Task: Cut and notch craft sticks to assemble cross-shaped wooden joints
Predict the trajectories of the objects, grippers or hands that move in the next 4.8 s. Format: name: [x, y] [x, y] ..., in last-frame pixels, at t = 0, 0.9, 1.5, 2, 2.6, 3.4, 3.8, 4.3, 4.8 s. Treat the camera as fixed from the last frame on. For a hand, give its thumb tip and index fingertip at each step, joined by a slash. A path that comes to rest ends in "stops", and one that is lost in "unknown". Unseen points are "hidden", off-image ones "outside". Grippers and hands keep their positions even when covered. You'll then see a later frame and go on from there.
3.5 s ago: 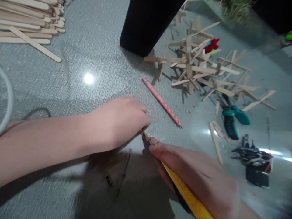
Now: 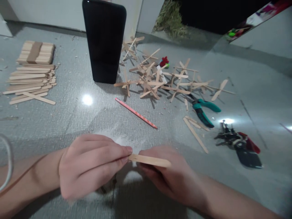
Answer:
yellow and black utility knife: [148, 168] [142, 173] [150, 163] [168, 163] [155, 161] [183, 143] [180, 164] [169, 167] [163, 168]
wooden craft stick: [145, 160] [135, 135] [130, 122] [125, 136] [123, 138] [125, 140] [123, 145] stops
right hand: [139, 164]/[141, 173] [132, 175]/[145, 185] [137, 170]/[141, 167] [163, 168]/[163, 173] [151, 143]/[137, 136] [182, 141]/[159, 137] [151, 157]/[142, 148] [144, 158]/[136, 154] [144, 159]/[132, 156]

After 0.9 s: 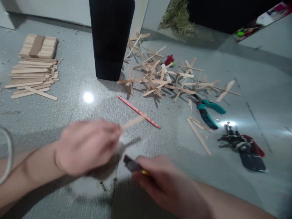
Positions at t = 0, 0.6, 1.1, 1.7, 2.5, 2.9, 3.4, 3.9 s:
yellow and black utility knife: [144, 172] [153, 162] [172, 163] [158, 161] [189, 143] [184, 165] [173, 167] [167, 168]
wooden craft stick: [138, 133] [133, 120] [127, 134] [126, 136] [127, 138] [125, 144] stops
right hand: [134, 173]/[147, 184] [138, 169]/[142, 166] [168, 168]/[166, 172] [155, 142]/[140, 135] [188, 142]/[163, 136] [153, 156]/[144, 147] [146, 157]/[139, 153] [146, 158]/[134, 154]

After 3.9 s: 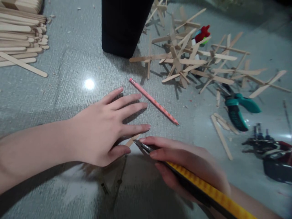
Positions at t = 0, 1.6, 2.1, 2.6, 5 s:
yellow and black utility knife: [194, 182] [178, 188] [183, 187] [185, 185] [198, 185]
right hand: [158, 161]/[146, 158] [152, 165]/[143, 161] [149, 160]/[135, 155] [145, 160]/[135, 153] [161, 166]/[154, 160]

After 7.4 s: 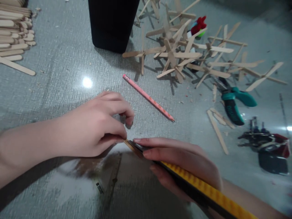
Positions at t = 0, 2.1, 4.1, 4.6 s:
yellow and black utility knife: [194, 181] [225, 168] [176, 182] [172, 186]
wooden craft stick: [129, 145] [133, 139] [126, 142] hidden
left hand: [125, 134]/[123, 143] [131, 142]/[132, 137] [123, 149]/[144, 128] unknown
right hand: [154, 160]/[143, 158] [173, 142]/[170, 136] [149, 164]/[136, 157] [151, 168]/[133, 166]

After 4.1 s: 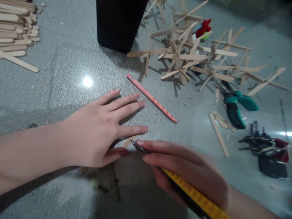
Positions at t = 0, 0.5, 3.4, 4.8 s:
yellow and black utility knife: [180, 184] [176, 189] [179, 187] [202, 184]
wooden craft stick: [129, 142] hidden [129, 142] [135, 141]
right hand: [152, 166]/[139, 158] [154, 170]/[136, 167] [152, 165]/[139, 159] [161, 160]/[156, 154]

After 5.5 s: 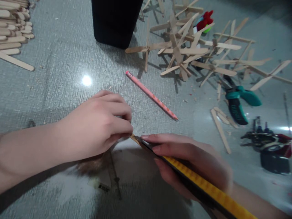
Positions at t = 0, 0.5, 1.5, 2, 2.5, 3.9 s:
yellow and black utility knife: [194, 181] [197, 185] [203, 186] [223, 191] [231, 173] [230, 179]
wooden craft stick: [135, 139] [134, 138] [134, 138] [135, 138] [138, 130] [138, 139]
left hand: [127, 126]/[128, 138] [123, 125]/[127, 138] [119, 124]/[126, 138] [122, 126]/[125, 138] [126, 137]/[131, 140] [130, 126]/[125, 132]
right hand: [156, 155]/[150, 155] [148, 150]/[145, 157] [154, 166]/[154, 159] [170, 157]/[160, 161] [170, 141]/[168, 143] [161, 147]/[156, 150]

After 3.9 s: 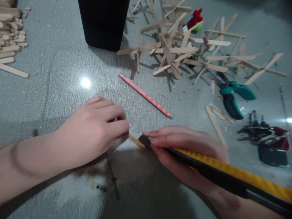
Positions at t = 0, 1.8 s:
left hand: [124, 127]/[121, 133] [125, 133]/[122, 145]

